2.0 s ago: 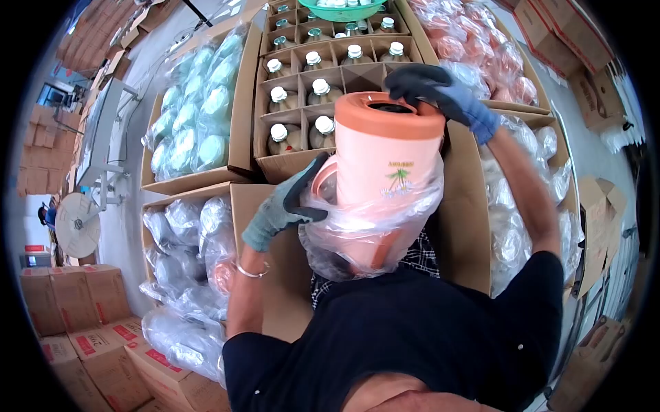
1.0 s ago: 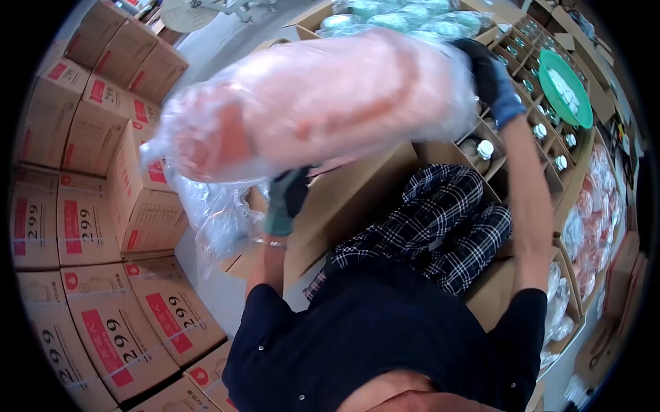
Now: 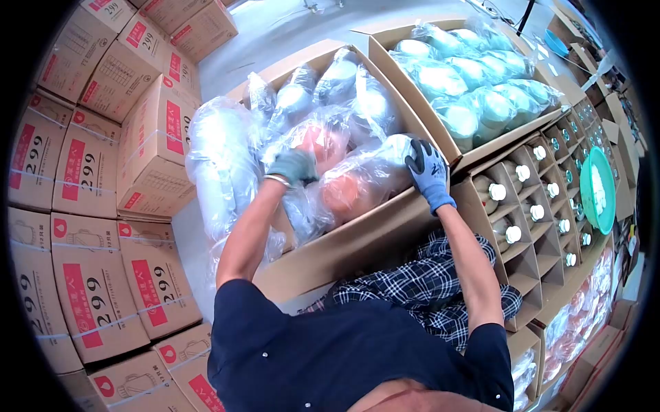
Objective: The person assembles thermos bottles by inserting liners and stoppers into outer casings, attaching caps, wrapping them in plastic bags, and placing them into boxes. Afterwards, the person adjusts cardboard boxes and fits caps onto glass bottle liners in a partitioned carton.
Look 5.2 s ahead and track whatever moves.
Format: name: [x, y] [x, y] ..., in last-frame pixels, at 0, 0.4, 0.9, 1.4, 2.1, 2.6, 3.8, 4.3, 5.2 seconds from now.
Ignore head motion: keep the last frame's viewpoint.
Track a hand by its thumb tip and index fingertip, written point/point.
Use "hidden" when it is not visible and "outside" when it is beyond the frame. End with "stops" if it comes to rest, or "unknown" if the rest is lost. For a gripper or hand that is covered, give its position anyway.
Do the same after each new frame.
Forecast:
grey thermos casing in plastic bag: [294, 98] [294, 98] [292, 98] [294, 70] [501, 277] [479, 287] [490, 292] [473, 291] [473, 291]
round grey thermos base cap: hidden hidden hidden hidden [558, 229] [558, 277] [560, 278] [573, 263] [564, 231]
left hand: [315, 171]/[305, 166] [307, 122]/[311, 128] [306, 135]/[296, 137] [294, 95]/[290, 93] [478, 253]/[484, 238] [561, 217]/[566, 206] [569, 238]/[569, 234] [585, 247]/[589, 235] [566, 230]/[567, 230]
right hand: [408, 159]/[414, 142] [407, 157]/[414, 140] [406, 157]/[414, 141] [408, 156]/[415, 140] [567, 273]/[567, 255] [466, 358]/[479, 346] [574, 304]/[578, 283] [573, 280]/[588, 268] [579, 264]/[589, 264]

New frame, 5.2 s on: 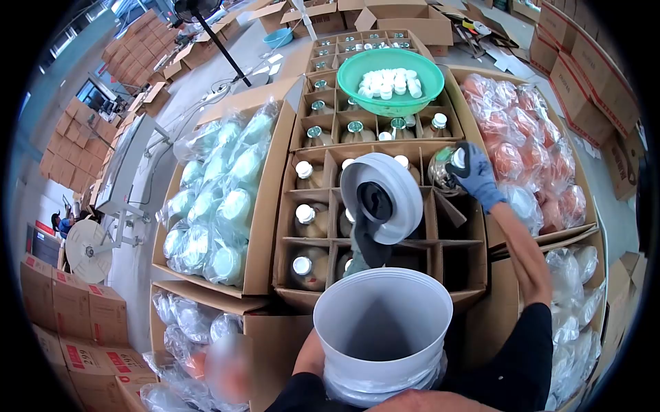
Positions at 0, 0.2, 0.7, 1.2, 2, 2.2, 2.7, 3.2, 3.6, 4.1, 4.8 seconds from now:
grey thermos casing in plastic bag: [383, 340] [383, 340] [383, 340] [383, 340] [379, 351] [383, 353] [376, 350] [382, 361] [387, 365] [395, 373] [392, 370]
round grey thermos base cap: [382, 198] [367, 179] [283, 275] [284, 281] [388, 333] [398, 333] [383, 315] [395, 343] [393, 400] [417, 386] [409, 341]
silver glass thermos liner: [448, 170] [469, 188] [402, 304] [372, 355] hidden hidden hidden hidden hidden hidden hidden
left hand: [369, 209]/[379, 197] [398, 188]/[433, 177] [346, 306]/[355, 284] [257, 310]/[280, 284] [340, 352]/[359, 329] [366, 378]/[380, 346] [283, 281]/[336, 282] [342, 386]/[341, 363] [361, 329]/[382, 314] [351, 404]/[350, 374] outside
right hand: [450, 166]/[459, 146] [482, 220]/[491, 185] [445, 338]/[458, 230] [389, 371]/[372, 343] [433, 360]/[420, 323] [447, 328]/[402, 312] [437, 333]/[424, 308] [438, 310]/[416, 333] outside outside/[435, 398] [422, 363]/[427, 340]

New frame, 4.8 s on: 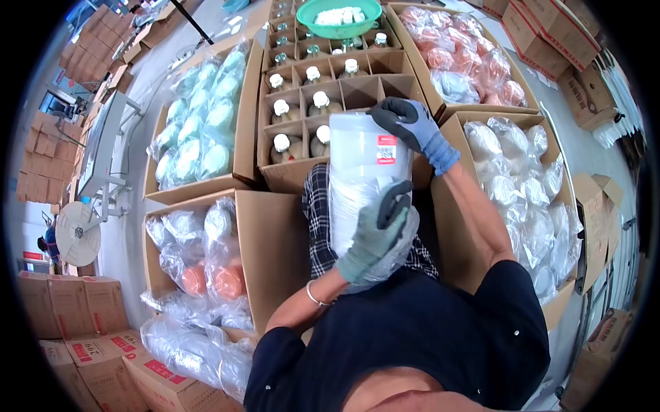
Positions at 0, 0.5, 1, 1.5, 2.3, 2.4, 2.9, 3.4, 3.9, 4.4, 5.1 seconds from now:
grey thermos casing in plastic bag: [369, 196] [368, 189] [376, 180] [424, 81] [482, 86] [488, 90] stops
pink thermos casing in plastic bag: [510, 94] [510, 94] [510, 94] [510, 94] [510, 94] [510, 94] [512, 91] [520, 102] [519, 95] [521, 102] [395, 80]
left hand: [406, 209]/[406, 188] [332, 214]/[322, 168] [303, 141]/[297, 111] [410, 121]/[406, 107] [473, 105]/[472, 103] [473, 104]/[474, 99] [480, 104]/[479, 103] [485, 106]/[481, 99] [482, 108]/[476, 104] [485, 106]/[479, 101] [301, 45]/[302, 32]
right hand: [377, 118]/[378, 113] [404, 95]/[383, 97] [405, 123]/[411, 98] [496, 39]/[490, 41] [467, 94]/[472, 85] [469, 99]/[472, 98] [499, 80]/[502, 81] [492, 85]/[492, 85] [494, 81]/[492, 78] [490, 89]/[488, 84] [480, 87]/[473, 80]

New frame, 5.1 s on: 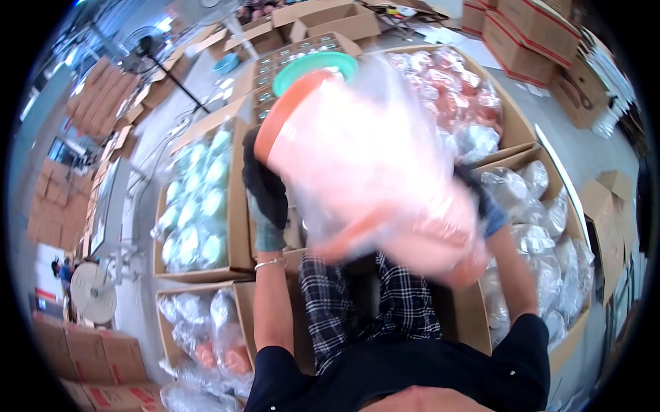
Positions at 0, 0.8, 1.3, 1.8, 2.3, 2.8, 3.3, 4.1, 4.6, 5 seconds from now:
pink thermos casing in plastic bag: [366, 175] [347, 271] [338, 278] stops
round orange thermos base cap: [292, 111] [317, 210] [290, 228] [287, 210] [283, 167] [289, 165] [251, 172] [245, 232] [267, 192] [306, 225]
silver glass thermos liner: [334, 144] [334, 144] [334, 144] [334, 144] [334, 143] [333, 142] [285, 135] [309, 229] [308, 229] hidden
left hand: [255, 169]/[258, 145] [271, 186]/[299, 189] [260, 240]/[257, 227] [266, 233]/[272, 205] [268, 159]/[268, 153] [290, 180]/[280, 178] [285, 177]/[277, 175] [264, 241]/[282, 228] [246, 208]/[239, 191] [265, 224]/[287, 211]
right hand: [459, 171]/[452, 159] [397, 251]/[388, 229] [307, 200]/[297, 208] [315, 184]/[308, 188] [304, 140]/[297, 130] [331, 150]/[328, 129] [315, 170]/[293, 167] [317, 196]/[310, 199] [318, 177]/[313, 175] [331, 214]/[325, 208]

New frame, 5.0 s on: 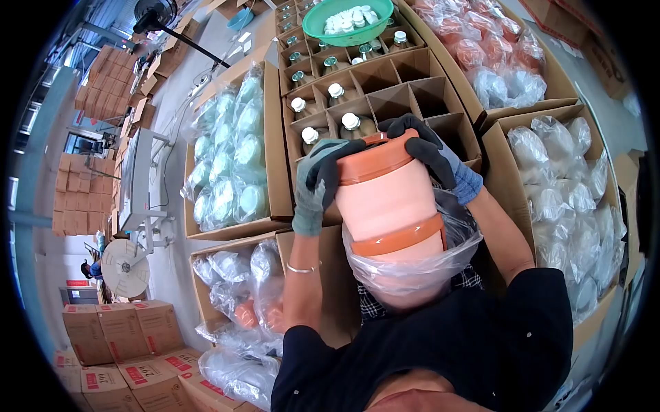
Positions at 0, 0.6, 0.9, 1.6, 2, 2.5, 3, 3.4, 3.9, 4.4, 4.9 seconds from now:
pink thermos casing in plastic bag: [394, 221] [395, 220] [404, 233] [418, 233] [386, 243] [374, 242] [211, 321] [217, 298] [222, 310] stops
round orange thermos base cap: [375, 157] [366, 159] [357, 224] [401, 183] [372, 200] hidden hidden hidden hidden hidden hidden
left hand: [329, 155]/[348, 142] [330, 148]/[359, 133] [339, 168]/[361, 154] [404, 279]/[370, 228] [305, 198]/[307, 177] [301, 270]/[292, 258] [247, 347]/[236, 343] [229, 316]/[231, 318] [235, 303]/[238, 303] [285, 284]/[277, 276] [203, 338]/[188, 332]
right hand: [407, 142]/[395, 137] [391, 148]/[381, 134] [408, 248]/[375, 206] [397, 191]/[417, 173] [421, 173]/[394, 164] [393, 112]/[394, 113] [266, 249]/[270, 249] [311, 274]/[308, 268] [276, 309]/[252, 291] [320, 310]/[302, 298] [294, 261]/[291, 250]

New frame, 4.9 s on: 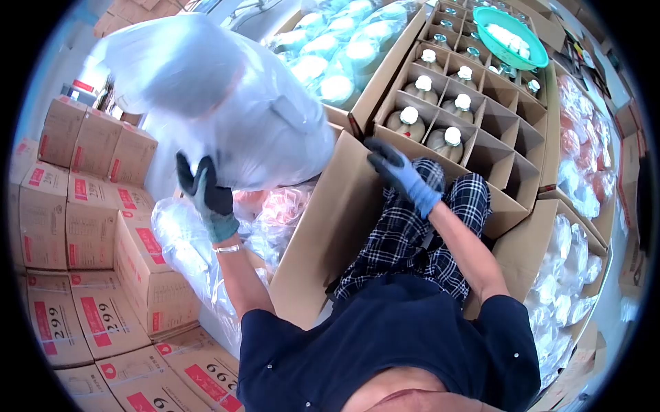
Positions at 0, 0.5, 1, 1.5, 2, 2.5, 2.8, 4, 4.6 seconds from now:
round grey thermos base cap: hidden [460, 125] [486, 125] [480, 120] [470, 134] [399, 61] [381, 80] [431, 64] [480, 89]
silver glass thermos liner: [447, 143] [447, 143] [447, 143] [447, 143] [447, 143] [447, 143] [455, 126] [496, 145] [500, 142]
left hand: [207, 170]/[191, 155] [391, 170]/[396, 155] [433, 85]/[441, 76] [393, 140]/[403, 146] [409, 99]/[409, 89] [375, 109]/[367, 100] [378, 132]/[374, 123] [438, 81]/[427, 61] [481, 98]/[474, 61]
right hand: [372, 159]/[368, 149] [514, 137]/[500, 125] [503, 251]/[507, 233] [504, 130]/[498, 107] [529, 124]/[512, 105] [463, 106]/[458, 96] [458, 129]/[459, 110] [496, 135]/[493, 127] [543, 110]/[535, 94]

